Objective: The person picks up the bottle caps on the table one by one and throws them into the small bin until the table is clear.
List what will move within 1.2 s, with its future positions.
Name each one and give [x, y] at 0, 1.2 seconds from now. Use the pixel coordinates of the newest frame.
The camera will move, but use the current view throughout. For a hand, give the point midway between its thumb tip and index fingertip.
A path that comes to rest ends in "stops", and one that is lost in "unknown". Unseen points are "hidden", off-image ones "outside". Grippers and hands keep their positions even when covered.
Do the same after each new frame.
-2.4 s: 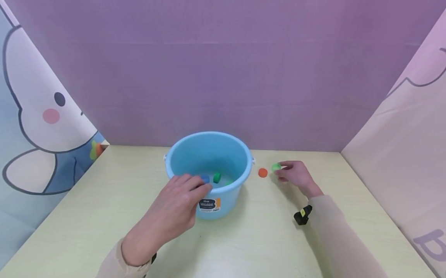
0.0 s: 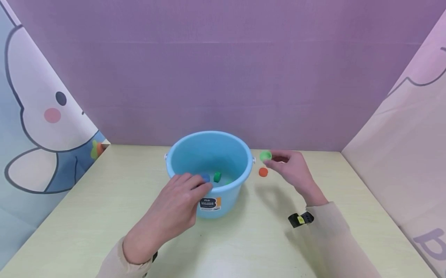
light green bottle cap: [266, 156] [259, 144]
right hand: [264, 158] [258, 146]

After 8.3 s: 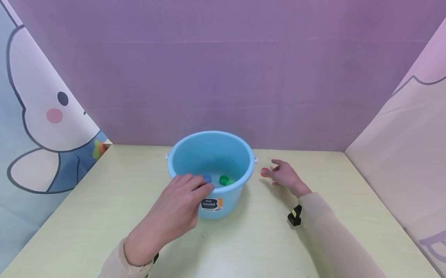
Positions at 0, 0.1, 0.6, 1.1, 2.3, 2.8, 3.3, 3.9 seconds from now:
orange bottle cap: [265, 172] [265, 172] [265, 172] [265, 172] [264, 167] [262, 164] [262, 160] [263, 155]
right hand: [266, 166] [266, 167] [265, 170] [263, 172] [262, 167] [259, 165] [258, 162] [260, 156]

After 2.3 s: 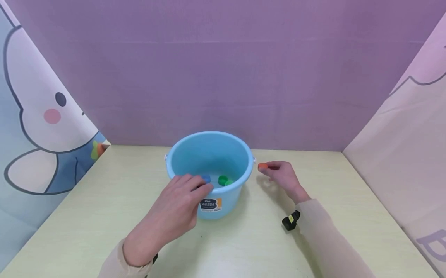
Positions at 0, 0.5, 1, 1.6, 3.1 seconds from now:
orange bottle cap: [263, 167] [261, 164] [261, 160] [261, 155] [250, 140]
right hand: [261, 167] [258, 165] [257, 162] [259, 156] [247, 142]

